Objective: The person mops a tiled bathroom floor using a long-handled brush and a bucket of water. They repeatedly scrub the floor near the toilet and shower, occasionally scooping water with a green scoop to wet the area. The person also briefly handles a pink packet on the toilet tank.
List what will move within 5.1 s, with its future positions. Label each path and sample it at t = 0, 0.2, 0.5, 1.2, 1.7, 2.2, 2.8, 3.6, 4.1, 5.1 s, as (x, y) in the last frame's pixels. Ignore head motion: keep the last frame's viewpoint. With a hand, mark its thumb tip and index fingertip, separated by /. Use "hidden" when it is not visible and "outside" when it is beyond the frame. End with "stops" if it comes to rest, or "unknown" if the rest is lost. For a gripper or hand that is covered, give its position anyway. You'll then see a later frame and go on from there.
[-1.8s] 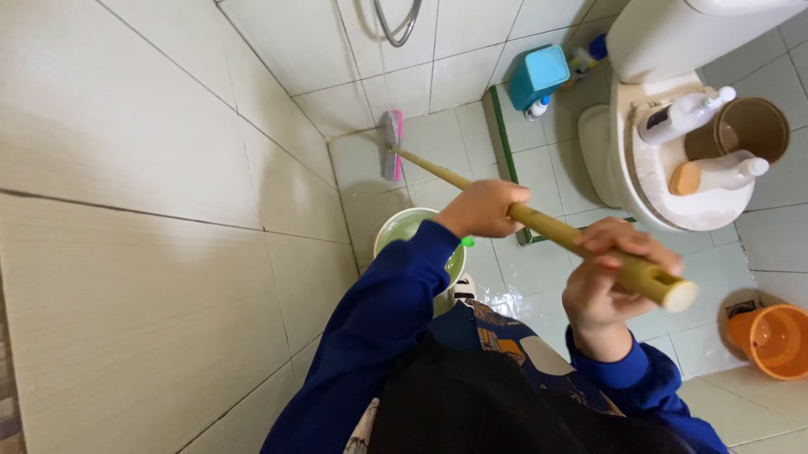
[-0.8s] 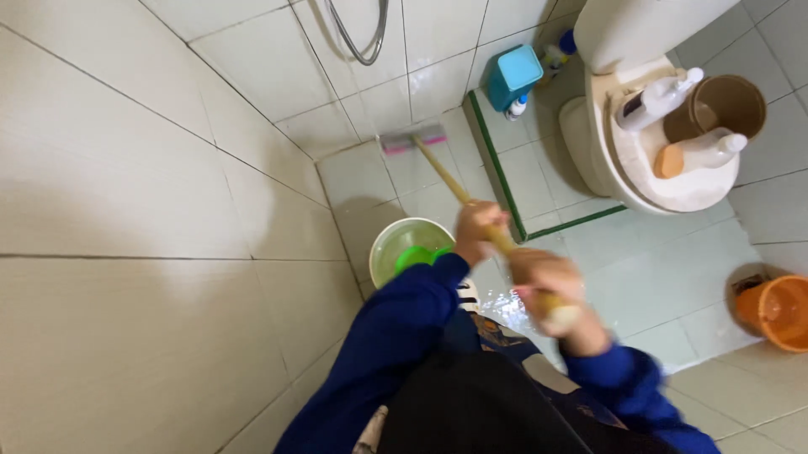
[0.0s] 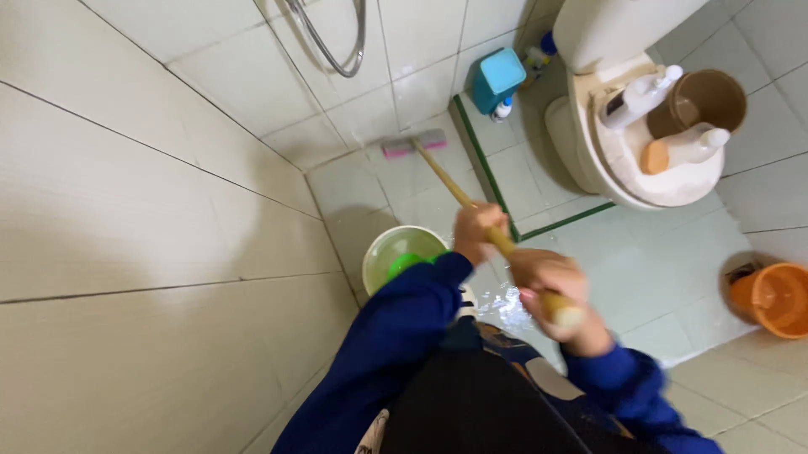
long-handled floor brush with pink bristles: (462, 198) (453, 225) (425, 224) (356, 221) (384, 206) (396, 180) (483, 106) (498, 91) (498, 92) (425, 175)
left hand: (512, 222)/(495, 232) (504, 236)/(498, 253) (482, 231)/(472, 247) (400, 222)/(395, 236) (437, 214)/(426, 227) (430, 175)/(420, 192) (520, 102)/(514, 120) (524, 95)/(523, 109) (528, 94)/(528, 109) (462, 173)/(462, 196)
right hand: (517, 289)/(528, 302) (536, 329)/(558, 338) (483, 315)/(508, 331) (398, 300)/(418, 304) (429, 293)/(456, 300) (553, 131)/(543, 136) (695, 0)/(671, 17) outside outside outside

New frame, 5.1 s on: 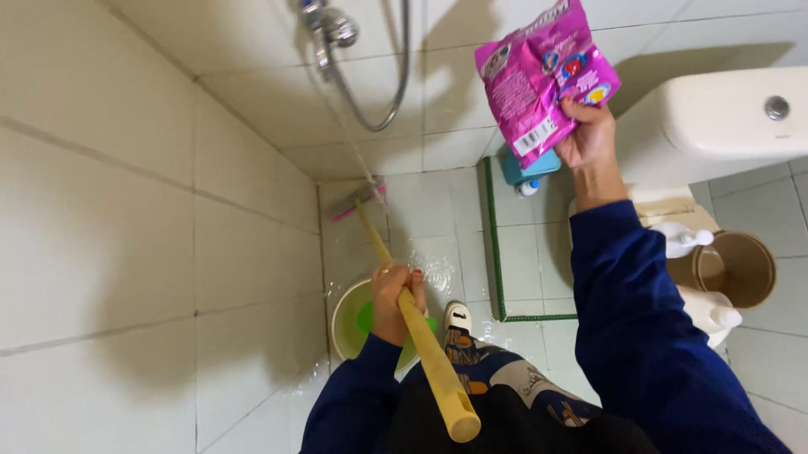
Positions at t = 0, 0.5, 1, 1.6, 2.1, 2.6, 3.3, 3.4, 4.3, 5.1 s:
long-handled floor brush with pink bristles: (384, 256) (366, 261) (363, 262) (371, 263) (380, 261) (397, 257) (446, 241) (449, 238) (412, 250) (316, 288)
pink detergent packet: (547, 81) (506, 75) (501, 84) (505, 89) (490, 101) (591, 89) outside (801, 118) (717, 207) (717, 207)
left hand: (422, 270)/(411, 293) (404, 272)/(393, 294) (402, 274)/(393, 297) (407, 278)/(401, 298) (415, 278)/(408, 297) (432, 273)/(424, 290) (476, 262)/(470, 280) (481, 260)/(477, 276) (453, 258)/(445, 282) (384, 302)/(380, 297)
right hand: (567, 104)/(573, 81) (536, 82)/(537, 69) (532, 85)/(541, 66) (537, 84)/(547, 68) (526, 91)/(532, 74) (612, 111)/(611, 100) (780, 170)/(783, 143) (763, 165)/(768, 142) (492, 97)/(501, 91) (373, 409)/(304, 371)

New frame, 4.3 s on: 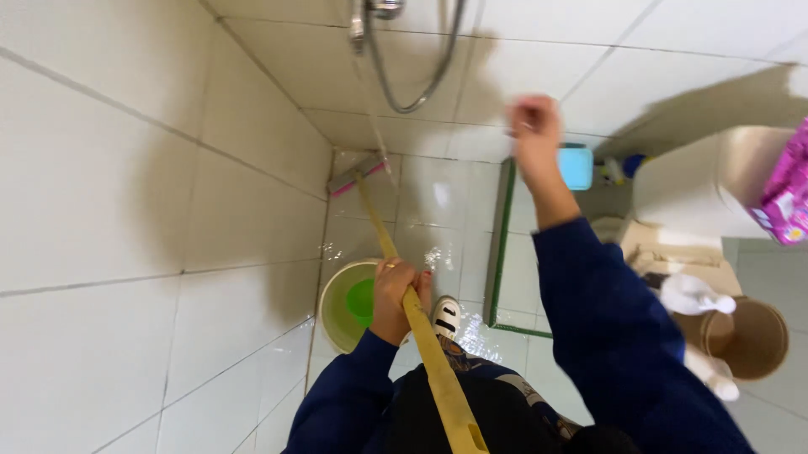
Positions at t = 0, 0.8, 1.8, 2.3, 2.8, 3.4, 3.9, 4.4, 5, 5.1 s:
long-handled floor brush with pink bristles: (389, 250) (277, 264) (418, 356) (434, 331) (398, 277) (395, 282) (408, 305) (305, 265) (289, 294) (292, 257)
left hand: (429, 269)/(413, 291) (349, 292)/(346, 286) (463, 375)/(437, 368) (477, 340)/(460, 349) (439, 291)/(436, 297) (442, 299)/(430, 302) (450, 320)/(439, 322) (369, 270)/(354, 274) (365, 290)/(346, 300) (361, 263)/(345, 269)
right hand: (523, 106)/(534, 102) (288, 416)/(235, 351) outside outside outside outside outside outside outside (248, 418)/(238, 428)

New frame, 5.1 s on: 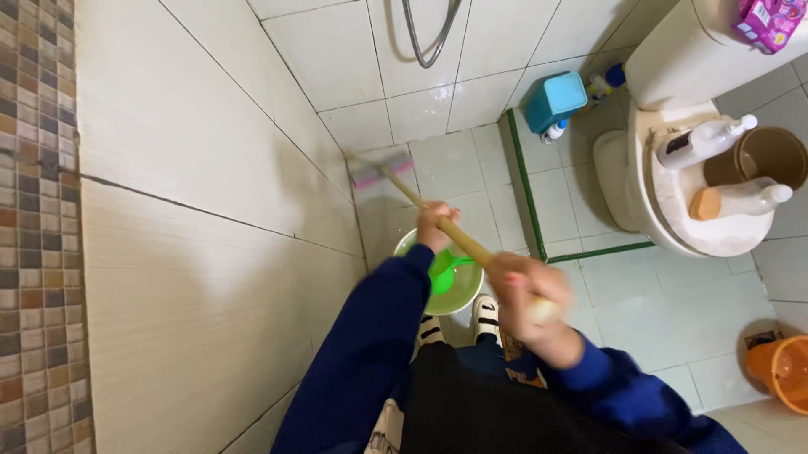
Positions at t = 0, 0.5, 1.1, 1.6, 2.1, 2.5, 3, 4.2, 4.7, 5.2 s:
long-handled floor brush with pink bristles: (422, 204) (413, 203) (465, 223) (510, 231) (583, 228) (627, 237) (629, 222) (637, 231) (611, 293) (617, 272)
left hand: (454, 215)/(445, 226) (447, 215)/(437, 225) (496, 233)/(483, 245) (532, 241)/(519, 254) (601, 248)/(586, 263) (636, 263)/(625, 277) (622, 248)/(627, 254) (631, 270)/(623, 275) (652, 314)/(645, 323) (639, 300)/(625, 304)
right hand: (510, 275)/(501, 295) (478, 292)/(483, 315) (566, 309)/(558, 339) (680, 329)/(663, 366) outside outside outside outside outside outside

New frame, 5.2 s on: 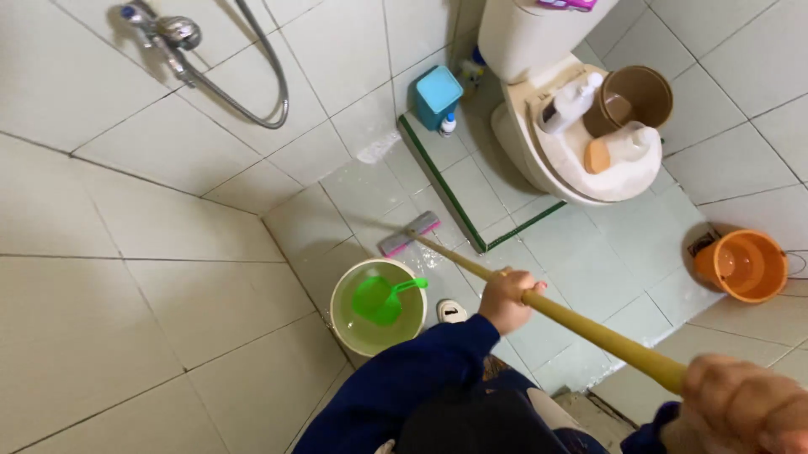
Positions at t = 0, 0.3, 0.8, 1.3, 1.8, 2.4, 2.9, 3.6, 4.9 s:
long-handled floor brush with pink bristles: (489, 276) (423, 209) (322, 235) (358, 234) (333, 306) (320, 293) (292, 307) (281, 309) (260, 331)
left hand: (536, 281)/(523, 290) (468, 218)/(458, 230) (380, 238)/(374, 250) (411, 230)/(406, 242) (398, 285)/(398, 296) (370, 267)/(365, 282) (354, 282)/(346, 296) (355, 282)/(346, 296) outside
right hand: (742, 422)/(747, 430) (544, 319)/(540, 345) (410, 347)/(410, 365) (437, 356)/(439, 371) (430, 426)/(444, 441) (394, 400)/(397, 411) outside outside (290, 355)/(303, 340)

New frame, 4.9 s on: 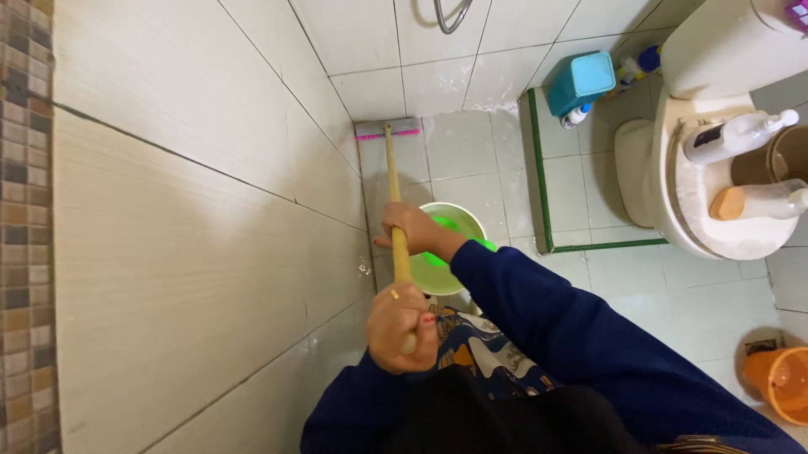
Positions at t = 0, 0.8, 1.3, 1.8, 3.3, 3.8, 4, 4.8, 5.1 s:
long-handled floor brush with pink bristles: (395, 197) (439, 189) (463, 165) (492, 192) (587, 166) (589, 179) (589, 185) (571, 180) (560, 144)
left hand: (432, 316)/(426, 332) (451, 302)/(455, 307) (479, 251)/(481, 272) (502, 292)/(495, 309) (577, 141)/(538, 166) (560, 127)/(535, 151) (566, 131)/(569, 144) (573, 49)/(564, 68) (489, 34)/(484, 64)
right hand: (379, 244)/(397, 237) (412, 218)/(425, 227) (439, 183)/(455, 198) (463, 206)/(471, 216) (495, 155)/(500, 176) (506, 157)/(508, 179) (499, 183)/(513, 188) (514, 177)/(517, 187) (491, 137)/(493, 157)

